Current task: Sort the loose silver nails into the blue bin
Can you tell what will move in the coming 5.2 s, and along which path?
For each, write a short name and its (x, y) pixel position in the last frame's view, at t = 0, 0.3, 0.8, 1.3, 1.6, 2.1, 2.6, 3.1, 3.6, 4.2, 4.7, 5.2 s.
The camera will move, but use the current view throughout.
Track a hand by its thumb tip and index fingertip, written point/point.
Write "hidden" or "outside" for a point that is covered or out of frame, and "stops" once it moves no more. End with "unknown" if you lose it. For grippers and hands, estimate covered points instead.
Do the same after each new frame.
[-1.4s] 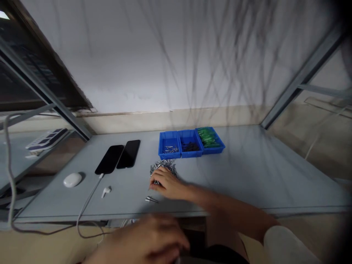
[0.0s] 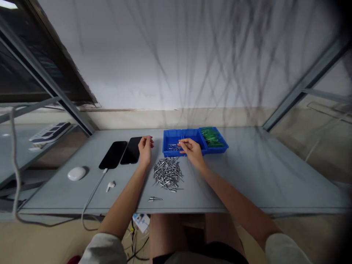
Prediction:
silver nail: hidden hidden hidden hidden hidden (171, 158) (182, 141) (181, 142) hidden hidden hidden hidden
right hand: (180, 143)/(180, 142) (177, 148)/(175, 142) (157, 205)/(157, 194) (156, 199)/(158, 197) (160, 178)/(161, 178) (172, 157)/(173, 159) (182, 144)/(182, 146) (182, 144)/(183, 144) (176, 160)/(173, 158) (173, 167)/(170, 167) (172, 166)/(170, 166) (177, 149)/(177, 149)

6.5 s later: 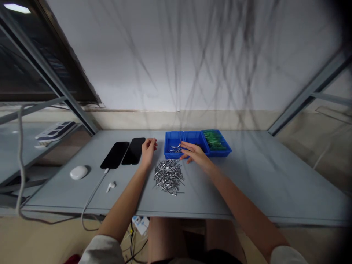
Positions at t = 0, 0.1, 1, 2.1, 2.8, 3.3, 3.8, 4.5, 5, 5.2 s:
silver nail: hidden hidden hidden hidden (177, 154) (179, 144) hidden hidden hidden hidden
right hand: (181, 150)/(179, 141) (180, 151)/(180, 139) (180, 165)/(176, 165) (181, 172)/(180, 174) (177, 157)/(178, 158) (182, 148)/(183, 149) (185, 148)/(185, 149) (178, 167)/(176, 167) (174, 172)/(176, 172) (176, 170)/(175, 172)

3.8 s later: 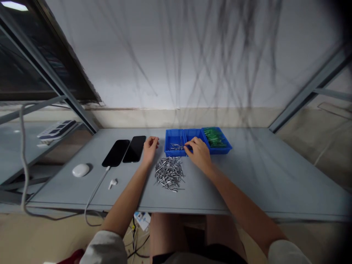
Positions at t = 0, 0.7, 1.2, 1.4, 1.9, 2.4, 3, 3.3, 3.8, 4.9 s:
silver nail: hidden hidden hidden hidden hidden (173, 153) (179, 142) (179, 143) hidden hidden
right hand: (186, 146)/(185, 146) (178, 164)/(176, 165) (174, 169)/(176, 169) (176, 168)/(176, 169) (178, 166)/(177, 167) (178, 155)/(179, 157) (183, 145)/(184, 148) (185, 145)/(186, 147) (181, 139)/(181, 141) (172, 162)/(173, 163)

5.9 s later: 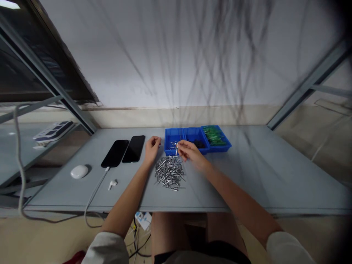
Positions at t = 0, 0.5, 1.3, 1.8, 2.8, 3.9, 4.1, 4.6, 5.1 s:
silver nail: (177, 150) (183, 143) hidden hidden hidden hidden hidden hidden hidden
right hand: (177, 145)/(177, 147) (183, 138)/(183, 142) (175, 138)/(175, 139) (174, 138)/(174, 139) (179, 166)/(179, 167) (188, 140)/(190, 143) (187, 140)/(189, 143) (187, 144)/(187, 146) (183, 150)/(181, 148)

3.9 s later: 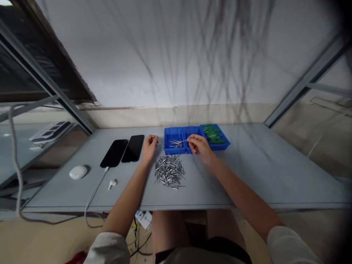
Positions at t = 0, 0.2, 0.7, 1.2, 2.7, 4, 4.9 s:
silver nail: hidden hidden hidden hidden (174, 156) (179, 143) hidden
left hand: (158, 137)/(158, 140) (159, 136)/(158, 140) (159, 137)/(158, 140) (159, 137)/(158, 140) (159, 137)/(159, 140) (157, 136)/(157, 140) (150, 134)/(151, 135)
right hand: (187, 139)/(189, 142) (186, 139)/(188, 142) (186, 143)/(186, 145) (182, 149)/(181, 147) (178, 159)/(176, 159) (184, 142)/(184, 142) (112, 254)/(125, 201)

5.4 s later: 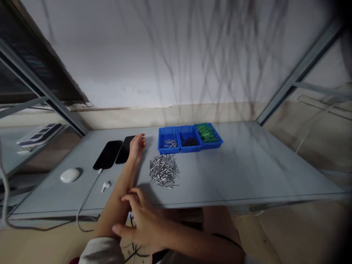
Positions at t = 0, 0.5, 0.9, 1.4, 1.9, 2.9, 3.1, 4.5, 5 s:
silver nail: hidden hidden hidden (168, 151) (177, 141) hidden hidden hidden hidden
silver nail: hidden hidden hidden hidden hidden hidden hidden (174, 155) (177, 145)
right hand: (111, 241)/(120, 201) (162, 177)/(160, 171) (165, 170)/(166, 171) (170, 149)/(170, 150) (181, 136)/(181, 139) (176, 153)/(173, 152) (179, 159)/(175, 158) (177, 154)/(176, 154) (182, 138)/(182, 139)

